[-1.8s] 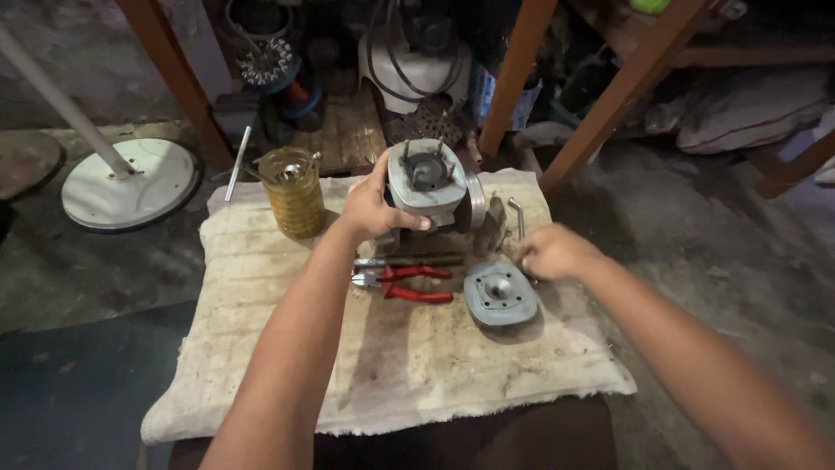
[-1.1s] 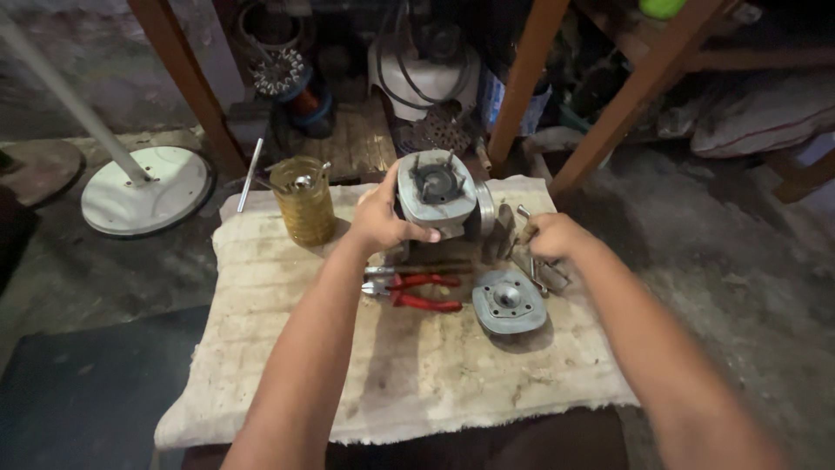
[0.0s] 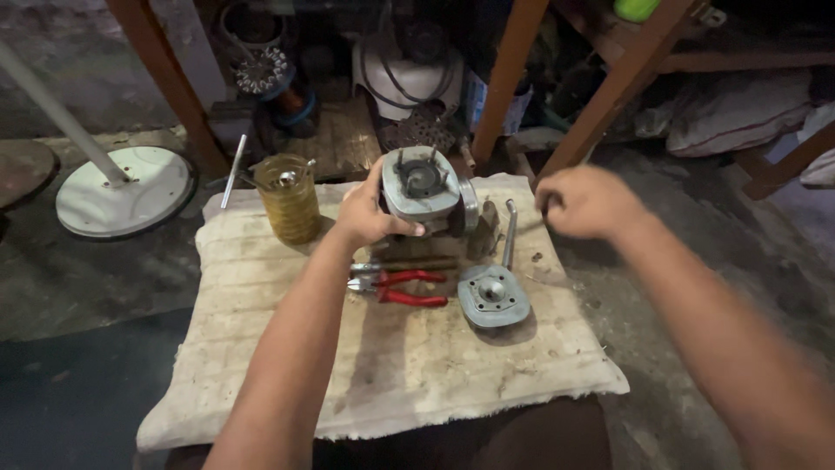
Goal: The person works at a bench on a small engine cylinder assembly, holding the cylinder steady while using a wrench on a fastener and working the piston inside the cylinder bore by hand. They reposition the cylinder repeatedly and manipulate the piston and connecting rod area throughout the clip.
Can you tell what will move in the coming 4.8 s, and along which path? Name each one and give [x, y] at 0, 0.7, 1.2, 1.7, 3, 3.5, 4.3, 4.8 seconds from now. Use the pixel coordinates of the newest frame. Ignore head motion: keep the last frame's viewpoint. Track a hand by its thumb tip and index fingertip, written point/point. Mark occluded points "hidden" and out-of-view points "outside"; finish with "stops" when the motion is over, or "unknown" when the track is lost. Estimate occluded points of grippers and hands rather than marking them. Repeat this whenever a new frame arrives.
reddish-brown folded sandpaper strip: [545, 209] [461, 195] [408, 204] [403, 204] [438, 207] [413, 205] [414, 204] [439, 194]
left hand: [416, 234]/[392, 154] [418, 237]/[392, 158] [412, 233]/[385, 155] [409, 228]/[389, 158] [395, 239]/[381, 174] [398, 235]/[384, 171] stops
right hand: [556, 208]/[540, 207] [501, 201]/[484, 191] [423, 214]/[423, 206] [415, 216]/[410, 208] [437, 201]/[443, 205] [418, 210]/[421, 211] [412, 209]/[418, 211] [437, 202]/[445, 206]

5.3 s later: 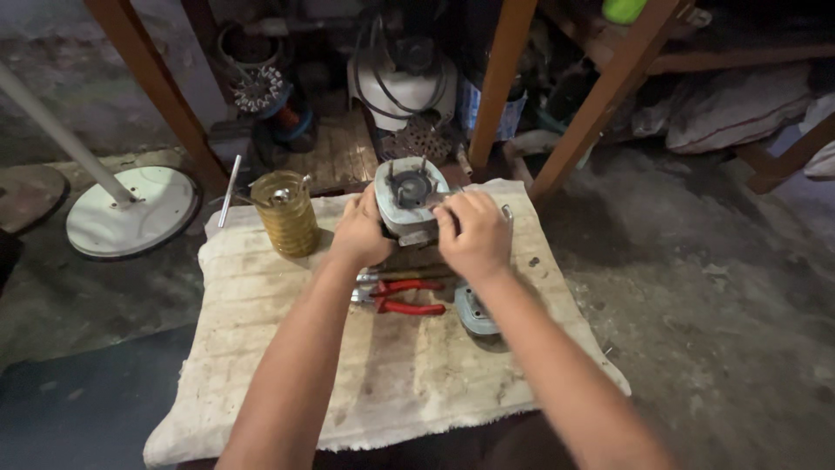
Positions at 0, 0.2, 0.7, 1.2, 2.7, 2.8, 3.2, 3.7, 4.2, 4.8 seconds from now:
reddish-brown folded sandpaper strip: [437, 200] [398, 209] [400, 211] [417, 209] [429, 211] [422, 214] hidden hidden hidden hidden
left hand: [394, 243]/[374, 180] [398, 232]/[384, 177] [371, 169]/[358, 141] [391, 189]/[402, 164] [373, 186]/[381, 161] [374, 187]/[383, 161] stops
right hand: [437, 208]/[445, 207] [397, 221]/[405, 219] [397, 220]/[408, 220] [416, 220]/[423, 217] [434, 218]/[435, 213] [428, 227]/[429, 217] [421, 221]/[414, 214] [440, 214]/[432, 208] [417, 212]/[410, 208] [446, 215]/[437, 210]

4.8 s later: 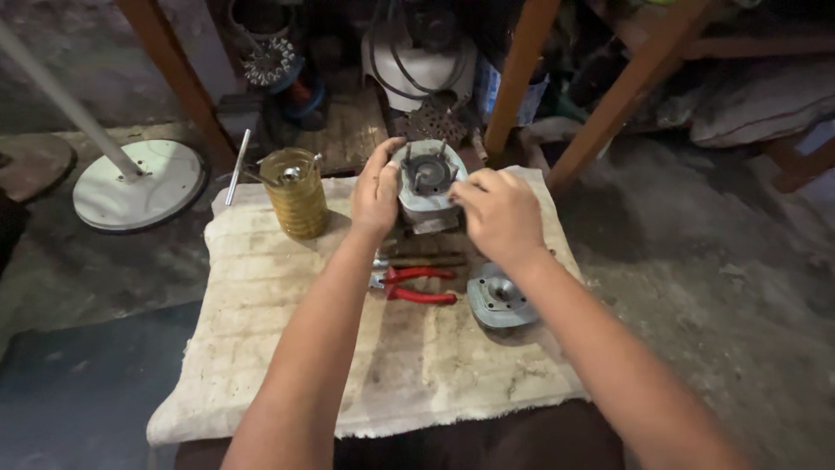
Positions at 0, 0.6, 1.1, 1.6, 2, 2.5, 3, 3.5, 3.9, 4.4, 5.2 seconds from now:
right hand: [460, 201]/[451, 196] [444, 204]/[442, 199] [440, 195]/[445, 196] [439, 195]/[444, 197] [442, 191]/[449, 198] [438, 193]/[444, 205] [432, 194]/[439, 204] [420, 197]/[427, 207] [434, 194]/[439, 202] [416, 199]/[420, 208] [533, 190]/[508, 193]

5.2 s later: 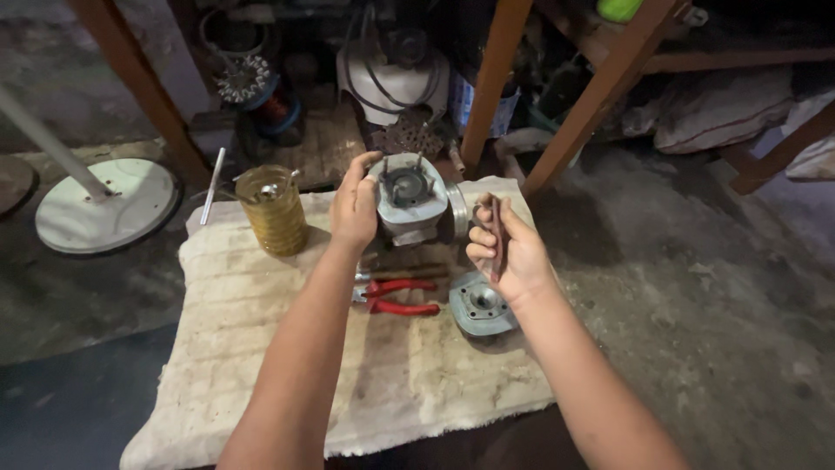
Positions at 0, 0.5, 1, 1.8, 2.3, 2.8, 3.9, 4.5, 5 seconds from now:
reddish-brown folded sandpaper strip: [497, 235] [481, 233] [488, 217] [462, 216] [446, 196] [443, 194] [448, 210] [450, 210] [440, 202]
right hand: [510, 199]/[486, 202] [476, 203]/[468, 193] [496, 190]/[479, 188] [444, 188]/[450, 189] [435, 175]/[434, 174] [429, 170]/[425, 175] [434, 183]/[427, 176] [431, 176]/[431, 178] [424, 172]/[427, 176]

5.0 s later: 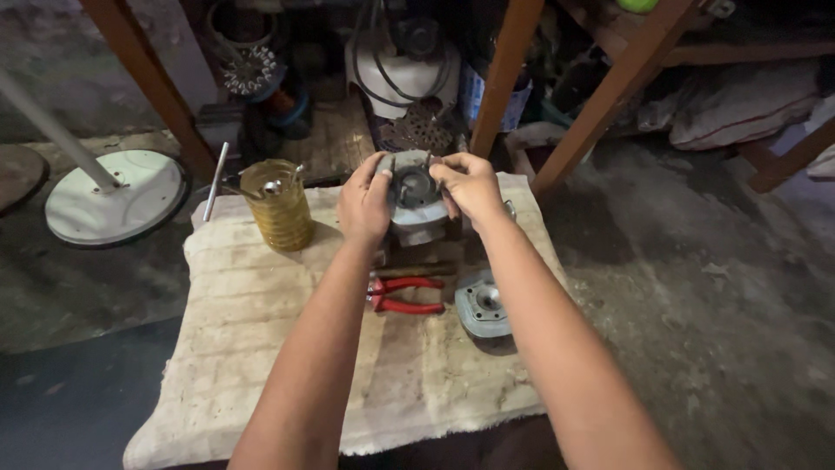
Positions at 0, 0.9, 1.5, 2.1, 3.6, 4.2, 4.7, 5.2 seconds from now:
reddish-brown folded sandpaper strip: [447, 197] [444, 179] [445, 176] [467, 219] [462, 212] [472, 215] [467, 193] [464, 199]
right hand: [432, 166]/[434, 171] [429, 147]/[432, 163] [432, 149]/[436, 164] [448, 187]/[444, 177] [447, 178]/[450, 182] [453, 185]/[456, 183] [442, 170]/[441, 166] [442, 161]/[442, 170]

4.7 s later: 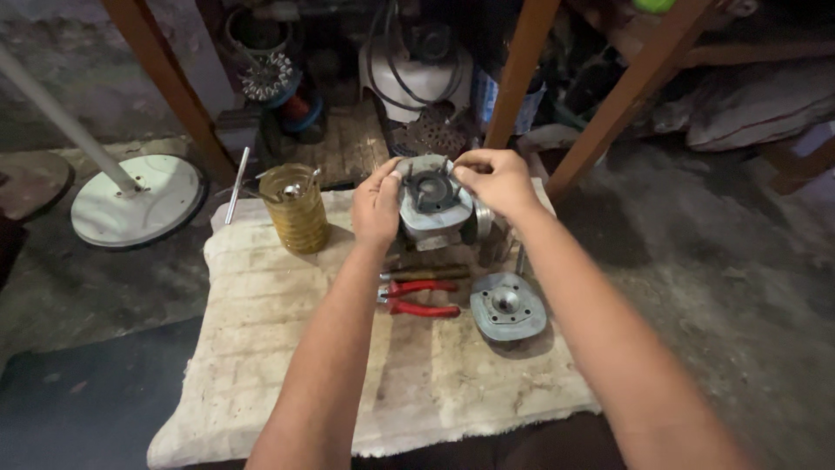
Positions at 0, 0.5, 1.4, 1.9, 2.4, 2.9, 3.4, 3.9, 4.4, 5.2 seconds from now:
reddish-brown folded sandpaper strip: [480, 196] [477, 201] [478, 197] [489, 211] [475, 180] [472, 184] [469, 186] hidden hidden hidden
right hand: [455, 173]/[454, 169] [455, 164]/[455, 173] [453, 173]/[458, 175] [467, 180]/[468, 187] [456, 178]/[459, 170] [458, 183]/[466, 175] [457, 184]/[457, 174] [454, 175]/[459, 169] [461, 180]/[463, 174] [461, 192]/[459, 185]

